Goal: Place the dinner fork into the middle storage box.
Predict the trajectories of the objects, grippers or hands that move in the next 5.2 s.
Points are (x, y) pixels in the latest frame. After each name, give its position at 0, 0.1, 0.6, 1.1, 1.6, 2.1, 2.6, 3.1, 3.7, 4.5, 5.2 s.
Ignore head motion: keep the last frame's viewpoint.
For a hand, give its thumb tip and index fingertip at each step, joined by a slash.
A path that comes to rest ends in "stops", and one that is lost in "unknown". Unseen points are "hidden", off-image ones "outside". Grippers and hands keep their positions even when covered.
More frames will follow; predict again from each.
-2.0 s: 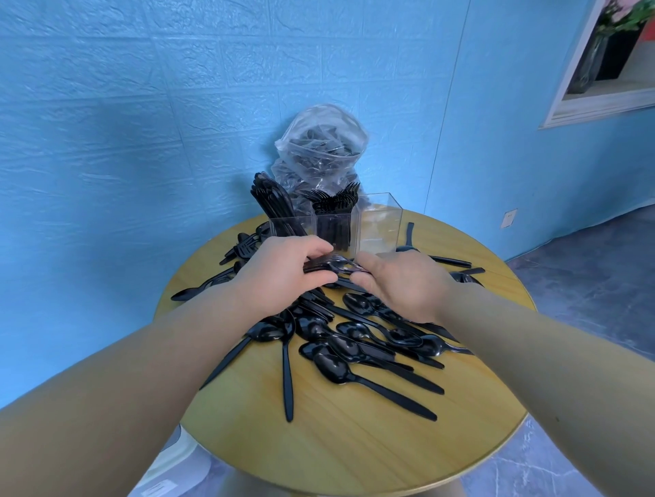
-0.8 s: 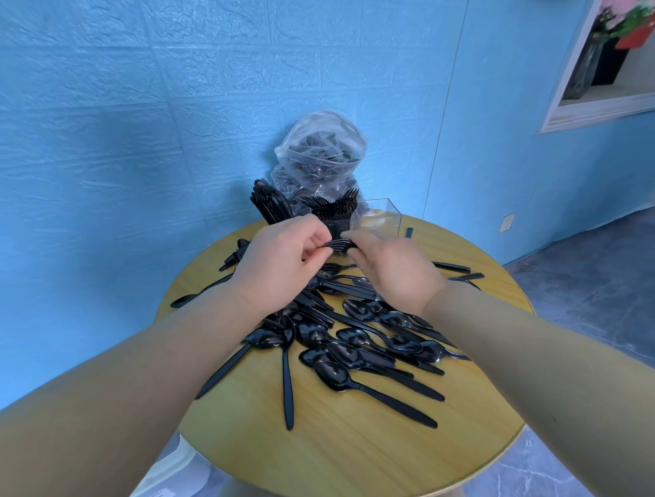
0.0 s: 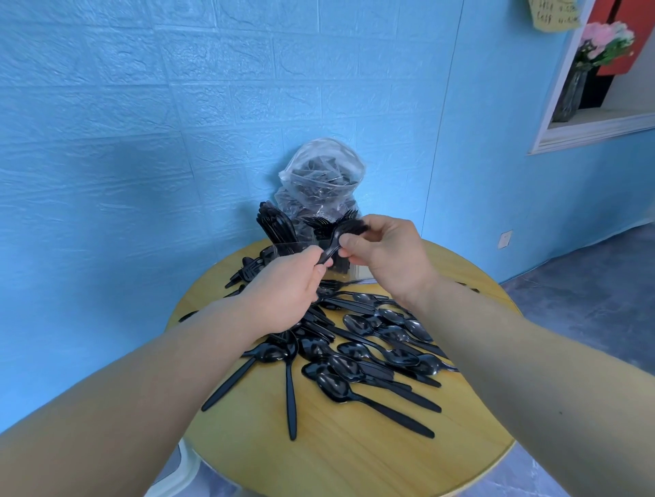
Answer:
bunch of black plastic forks: (334, 244) (331, 245) (360, 181) (335, 217) (341, 234) (341, 234) hidden hidden hidden hidden hidden
black plastic spoon: (246, 369) (246, 369) (246, 369) (246, 369) (246, 369) (246, 369) (246, 369) (246, 369) (249, 362) (263, 358) (258, 350)
left hand: (325, 264)/(324, 266) (321, 261)/(318, 268) (324, 232)/(316, 192) (329, 247)/(325, 209) (332, 242)/(324, 209) (326, 237)/(322, 204) (319, 232)/(326, 209) (313, 247)/(319, 216) (264, 355)/(260, 335) (266, 347)/(259, 327) (268, 349)/(259, 340)
right hand: (341, 238)/(342, 239) (349, 236)/(344, 227) (392, 160)/(380, 157) (336, 201)/(331, 207) (333, 238)/(337, 196) (343, 237)/(342, 205) (341, 233)/(334, 218) (350, 242)/(344, 210) (309, 325)/(302, 317) (294, 326)/(282, 321) (282, 331)/(284, 337)

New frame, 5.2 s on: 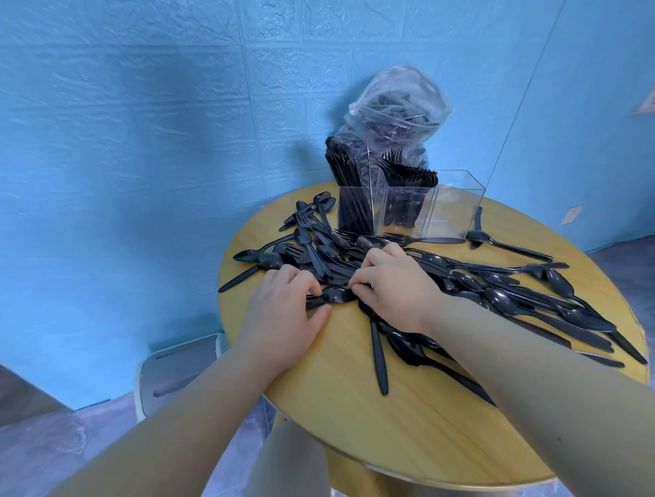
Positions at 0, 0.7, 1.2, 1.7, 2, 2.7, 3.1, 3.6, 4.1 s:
black plastic fork: hidden hidden hidden hidden hidden (345, 264) (330, 250) (324, 248) (324, 245)
black plastic fork: hidden hidden hidden hidden hidden hidden (370, 236) (374, 247) (392, 215)
black plastic spoon: (319, 299) (325, 295) (327, 288) (325, 266) (326, 269) hidden hidden hidden hidden
left hand: (331, 299)/(322, 289) (323, 291)/(326, 281) (321, 285)/(329, 277) (324, 268)/(330, 270) (330, 269)/(332, 279) (327, 271)/(340, 261) (319, 261)/(324, 266) (314, 258)/(321, 255) (312, 255)/(322, 255)
right hand: (347, 283)/(345, 289) (383, 280)/(371, 270) (400, 265)/(388, 249) (423, 238)/(412, 235) (408, 241)/(400, 243) (396, 230)/(418, 247) (385, 239)/(372, 239) (381, 249)/(381, 249) (381, 219)/(375, 204)

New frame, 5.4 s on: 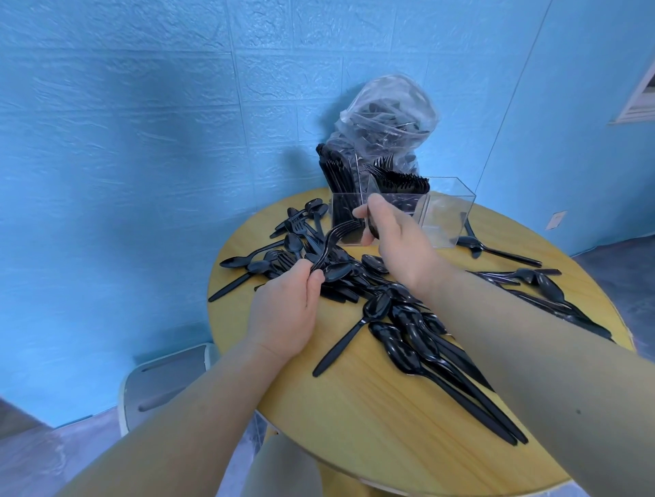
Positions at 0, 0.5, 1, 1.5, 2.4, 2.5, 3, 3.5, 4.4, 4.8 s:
black plastic fork: (323, 253) (317, 251) (331, 257) (330, 256) (426, 171) (419, 180) hidden hidden hidden hidden
black plastic fork: (372, 223) (331, 257) (334, 257) (333, 256) (426, 171) (419, 180) hidden hidden hidden hidden
left hand: (318, 267)/(309, 292) (311, 266)/(306, 292) (328, 269)/(318, 294) (321, 270)/(312, 292) (392, 206)/(389, 164) (389, 205)/(388, 162) (381, 218)/(382, 176) (280, 269)/(264, 246) (305, 284)/(279, 245) (308, 288)/(283, 247)
right hand: (369, 196)/(354, 222) (347, 239)/(354, 234) (348, 243)/(340, 236) (367, 229)/(350, 215) (448, 145)/(431, 143) (439, 164)/(423, 159) (436, 189)/(420, 155) (340, 248)/(326, 234) (336, 249)/(330, 257) (339, 255)/(342, 264)

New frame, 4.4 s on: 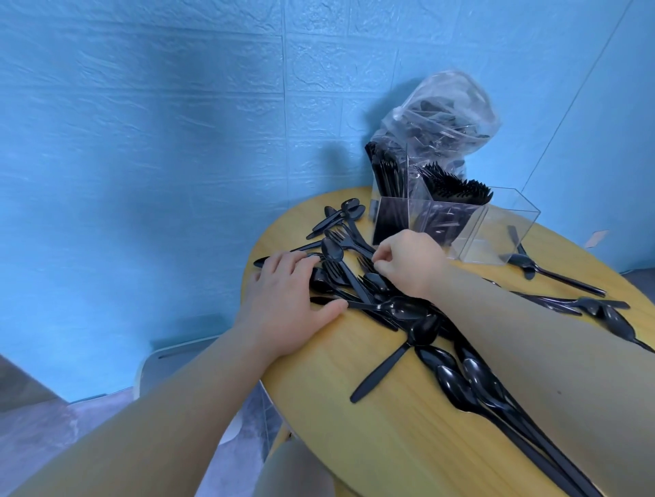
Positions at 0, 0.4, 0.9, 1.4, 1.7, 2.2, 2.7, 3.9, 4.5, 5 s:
small bunch of black plastic forks: (377, 273) (377, 274) (384, 280) (402, 264) (406, 259) (430, 235) (482, 235) (501, 216) (557, 129) (477, 189)
left hand: (347, 295)/(319, 248) (350, 299)/(323, 251) (350, 303)/(334, 256) (346, 287)/(332, 261) (329, 281)/(331, 271) (364, 225)/(370, 214) (439, 198)/(461, 185) (496, 221)/(473, 239) (470, 189)/(474, 143) (454, 215)/(464, 172)
right hand: (379, 258)/(370, 265) (382, 264)/(383, 274) (387, 280)/(390, 282) (401, 266)/(406, 275) (406, 261)/(409, 268) (434, 249)/(437, 249) (482, 250)/(471, 235) (543, 199)/(532, 196) (624, 89)/(595, 87) (495, 180)/(475, 162)

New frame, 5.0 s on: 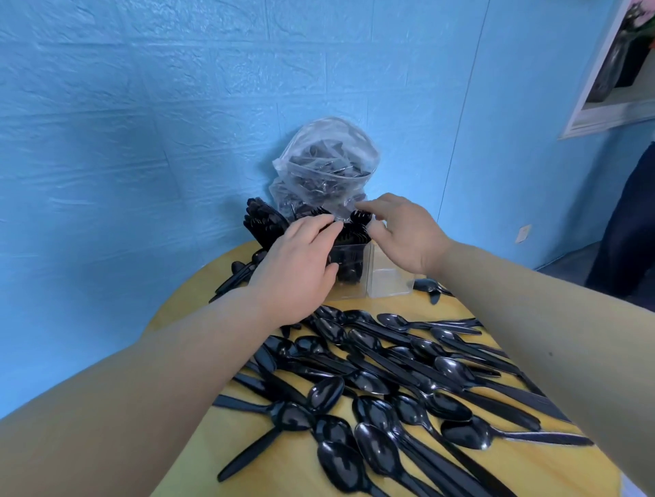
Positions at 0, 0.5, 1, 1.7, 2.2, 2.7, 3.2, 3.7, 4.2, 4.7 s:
black plastic fork: hidden hidden (193, 337) (204, 336) (199, 344) (193, 348) (207, 350) (212, 361) (222, 357) (234, 358)
few black plastic forks: hidden hidden (266, 311) (266, 311) (267, 308) (273, 300) (280, 301) (352, 313) (344, 315) (321, 328)
left hand: (336, 260)/(338, 216) (320, 267)/(333, 219) (205, 336)/(201, 310) (202, 343)/(219, 322) (196, 347)/(199, 324) (197, 347)/(195, 331) (201, 351)/(211, 331) (202, 362)/(214, 360) (213, 364)/(223, 331) (218, 365)/(230, 337)
right hand: (368, 220)/(353, 203) (364, 246)/(354, 189) (295, 305)/(275, 288) (273, 317)/(274, 314) (275, 308)/(265, 294) (284, 308)/(281, 303) (275, 302)/(276, 304) (324, 329)/(339, 331) (331, 326)/(348, 341) (313, 334)/(321, 348)

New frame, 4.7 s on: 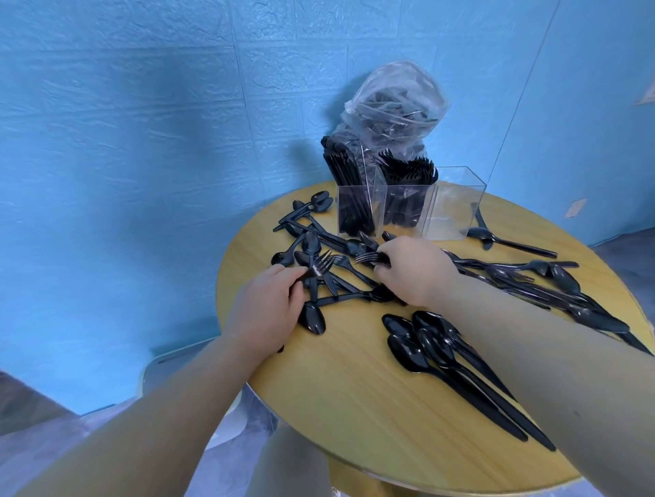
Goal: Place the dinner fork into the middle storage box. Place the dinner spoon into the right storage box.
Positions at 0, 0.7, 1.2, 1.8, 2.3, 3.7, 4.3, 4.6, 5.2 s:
black plastic fork: (310, 273) (308, 265) (329, 253) (391, 245) (383, 238) (327, 248) (342, 245) (383, 241) (411, 275)
few black plastic forks: (383, 258) (369, 239) (445, 230) (471, 213) (464, 224) (327, 246) (342, 244) (382, 240) (408, 273)
left hand: (298, 275)/(306, 256) (301, 275)/(305, 254) (317, 259)/(328, 255) (375, 241)/(393, 242) (377, 240)/(382, 253) (323, 256)/(324, 252) (337, 249)/(335, 250) (377, 242)/(374, 236) (444, 323)/(403, 264)
right hand: (377, 260)/(384, 273) (363, 245)/(372, 259) (438, 205)/(428, 186) (433, 219)/(454, 233) (472, 199)/(464, 224) (412, 277)/(406, 274) (469, 277)/(455, 271) (508, 286)/(495, 262) (524, 311)/(509, 281)

